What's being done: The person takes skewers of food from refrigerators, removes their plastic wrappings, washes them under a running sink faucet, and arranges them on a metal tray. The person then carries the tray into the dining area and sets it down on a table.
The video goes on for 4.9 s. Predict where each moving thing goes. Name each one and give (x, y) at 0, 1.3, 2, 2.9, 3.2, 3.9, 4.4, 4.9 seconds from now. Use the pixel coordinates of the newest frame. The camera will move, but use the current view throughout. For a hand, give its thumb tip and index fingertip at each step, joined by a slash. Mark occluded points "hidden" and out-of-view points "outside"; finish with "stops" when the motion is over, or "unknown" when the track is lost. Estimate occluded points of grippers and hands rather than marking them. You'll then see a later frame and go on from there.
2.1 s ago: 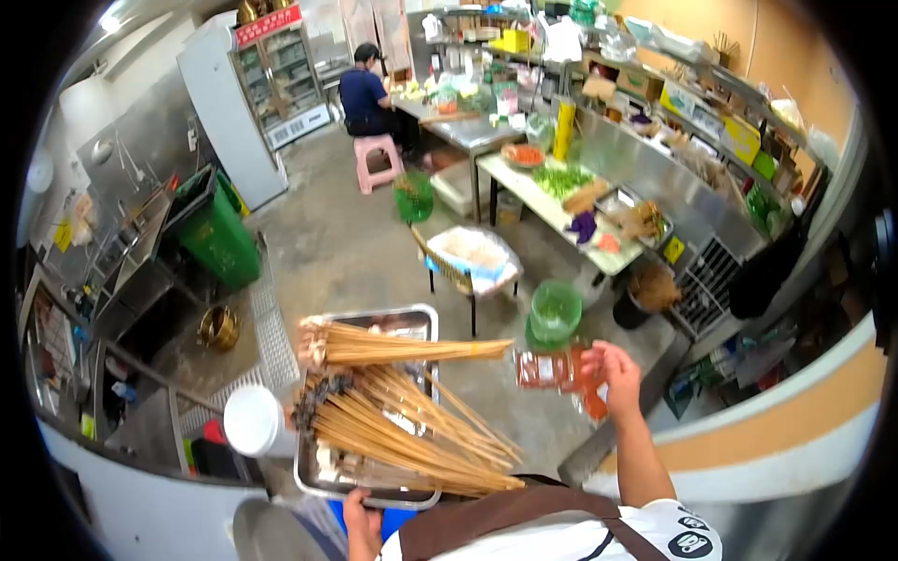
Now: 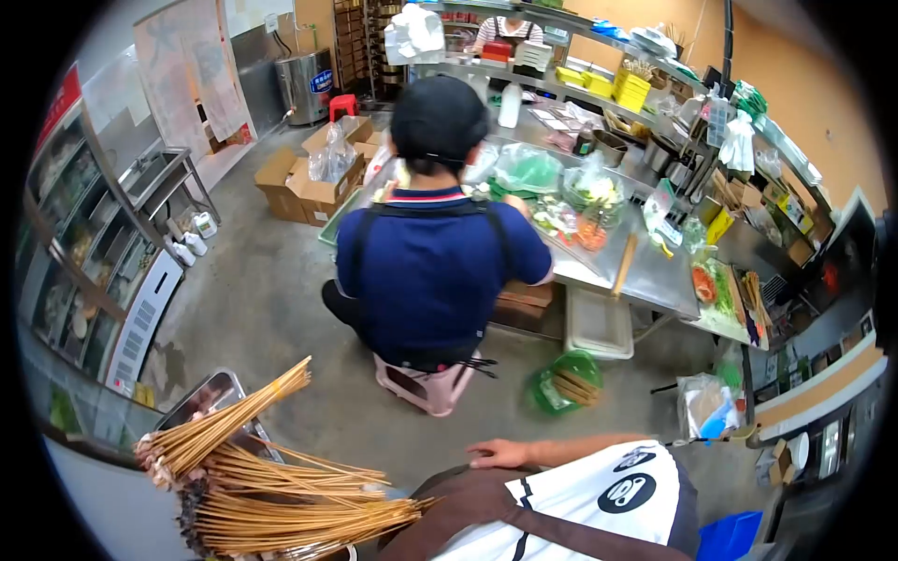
metal tray of assorted skewers: hidden (170, 179) (212, 117) (287, 67) (316, 60) (381, 47) (434, 48) (461, 59)
bundle of black fungus skewers: hidden (167, 191) (210, 123) (281, 71) (309, 65) (377, 51) (431, 51) (455, 62)

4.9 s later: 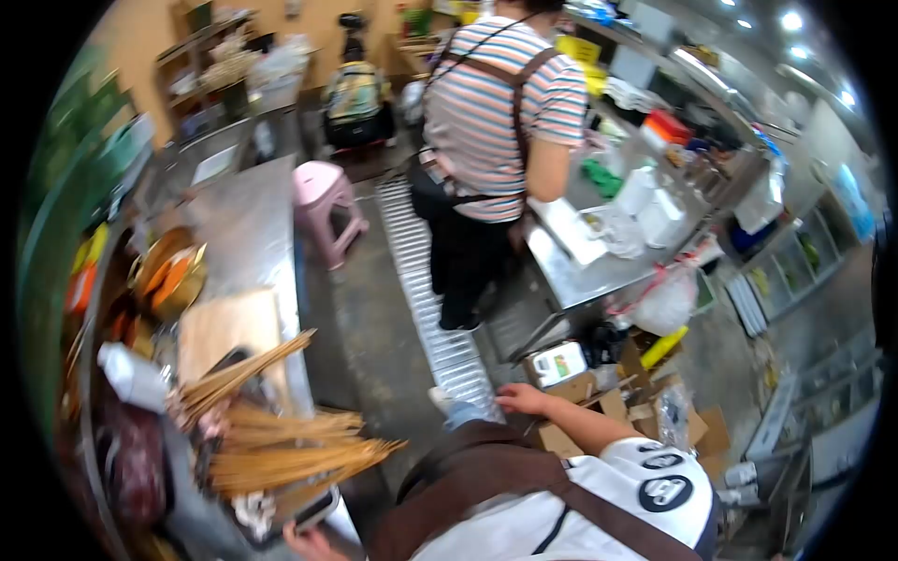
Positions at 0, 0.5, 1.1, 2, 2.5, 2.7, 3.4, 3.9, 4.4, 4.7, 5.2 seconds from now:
metal tray of assorted skewers: (264, 449) (251, 422) (237, 389) hidden hidden hidden hidden hidden hidden (240, 389) (240, 389)
bundle of black fungus skewers: (288, 463) (283, 450) (277, 434) hidden hidden hidden hidden hidden hidden (260, 441) (260, 441)
green cloth: hidden hidden hidden hidden hidden hidden hidden (459, 58) (458, 77) (458, 79) hidden

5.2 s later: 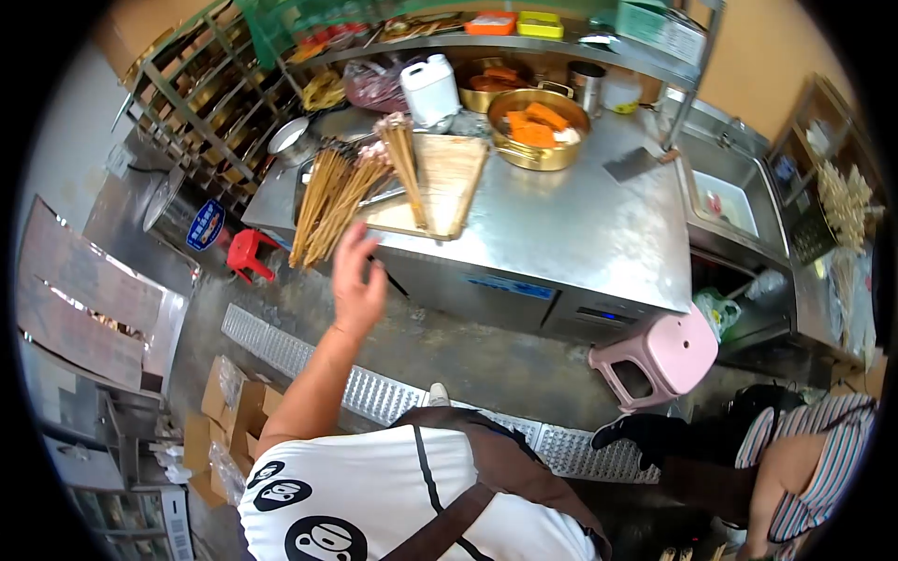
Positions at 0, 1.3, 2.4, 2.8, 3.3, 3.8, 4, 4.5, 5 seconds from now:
bundle of black fungus skewers: (330, 194) (330, 194) (332, 112) (523, 119) (649, 166) (695, 199) (702, 202) (713, 198) (719, 196)
green cloth: hidden (439, 188) (454, 176) stops
left hand: (347, 252)/(345, 226) (297, 197)/(294, 200) (347, 155)/(335, 134) (536, 154)/(537, 148) (669, 190)/(665, 194) (725, 223)/(718, 226) (728, 219)/(723, 223) (734, 208)/(732, 212) (739, 202)/(736, 205)
right hand: outside/(764, 558) (421, 157)/(424, 160) (575, 230)/(592, 228) (670, 310)/(675, 310) (709, 444)/(707, 444) (790, 381)/(789, 381) (802, 325)/(802, 322) (765, 190)/(767, 184) (729, 150)/(726, 140)

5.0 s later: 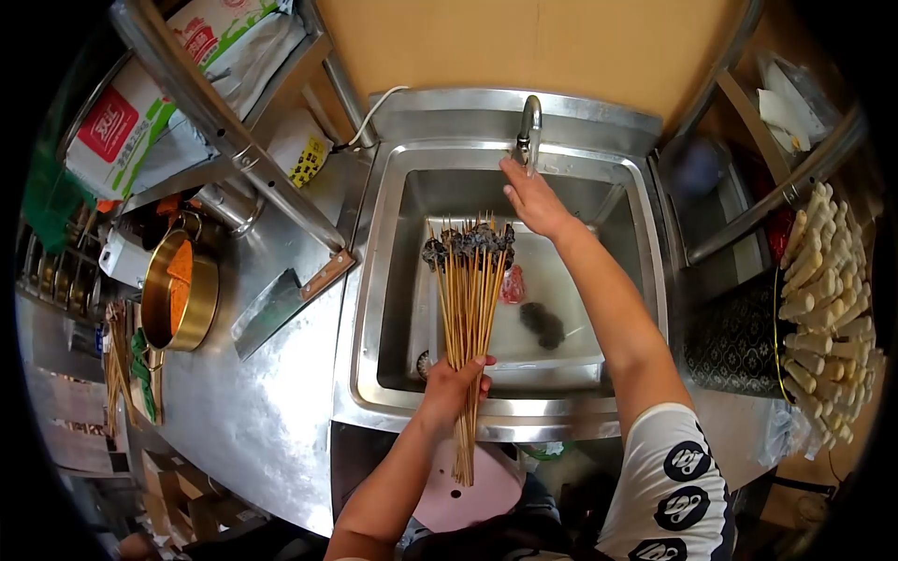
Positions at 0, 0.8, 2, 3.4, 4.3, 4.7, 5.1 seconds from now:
bundle of black fungus skewers: (469, 316) (524, 289) (480, 296) (512, 282) (570, 267) (554, 250) (536, 252)
left hand: (483, 359)/(485, 356) (528, 320)/(519, 308) (458, 324)/(448, 283) (474, 319)/(468, 307) (583, 329)/(571, 297) (548, 289)/(537, 260) (534, 288)/(519, 265)
right hand: (513, 188)/(510, 162) (605, 324)/(605, 313) (516, 171)/(524, 158) (526, 271)/(523, 268) (560, 265)/(574, 251) (546, 258)/(561, 246) (529, 261)/(539, 248)

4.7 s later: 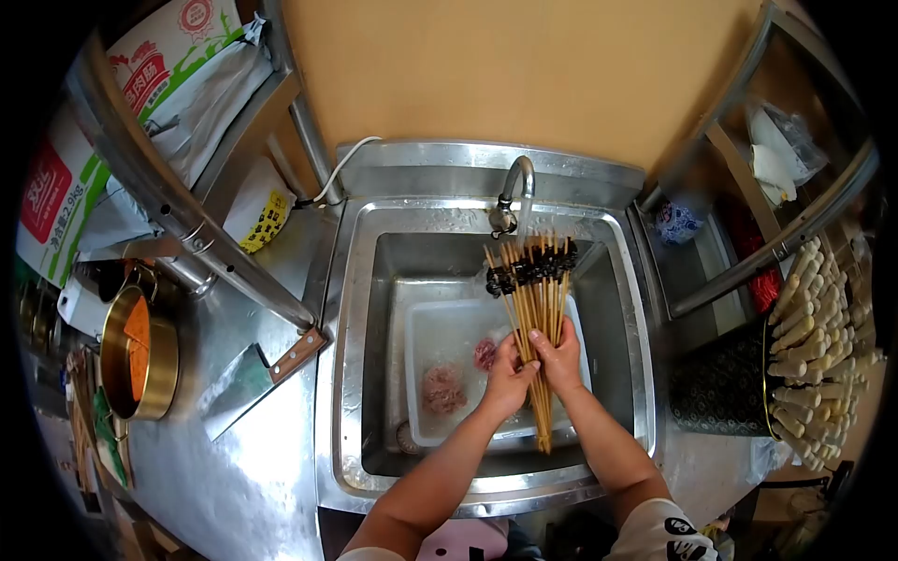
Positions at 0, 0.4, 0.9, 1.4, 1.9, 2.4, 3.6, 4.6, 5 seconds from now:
bundle of black fungus skewers: (536, 316) (516, 318) (523, 320) (523, 312) (512, 311) (518, 323) stops
left hand: (536, 363)/(522, 332) (520, 361)/(504, 338) (525, 357)/(510, 324) (521, 352)/(510, 320) (514, 349)/(501, 332) (520, 348)/(505, 324) (516, 345)/(494, 318) (537, 365)/(518, 341) (532, 362)/(526, 356)
right hand: (534, 332)/(547, 316) (516, 336)/(524, 319) (524, 336)/(537, 316) (524, 329)/(544, 307) (520, 332)/(525, 308) (528, 326)/(538, 300) (531, 329)/(522, 312) (558, 310)/(535, 303) (551, 309)/(526, 308)

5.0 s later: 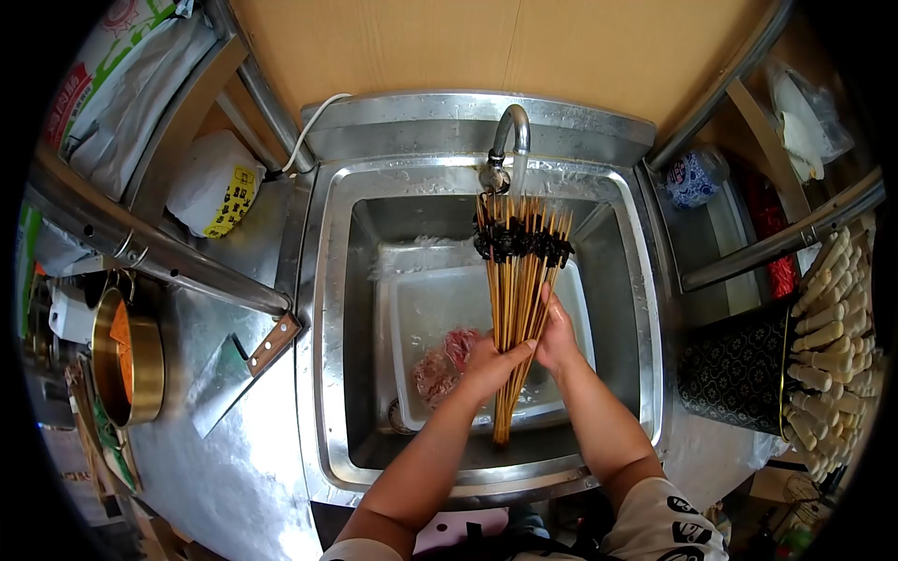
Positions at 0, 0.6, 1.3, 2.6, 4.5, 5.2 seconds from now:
bundle of black fungus skewers: (518, 297) (500, 292) (524, 285) (510, 273) hidden (544, 492)
pink plastic stool: (460, 527) (460, 527) (460, 527) (460, 527) (460, 527) (435, 551)
left hand: (529, 343)/(523, 335) (517, 341)/(495, 329) (508, 326)/(485, 319) (507, 325)/(481, 327) unknown
right hand: (551, 283)/(522, 280) (517, 299)/(511, 277) (527, 305)/(503, 284) (549, 209)/(549, 211) unknown

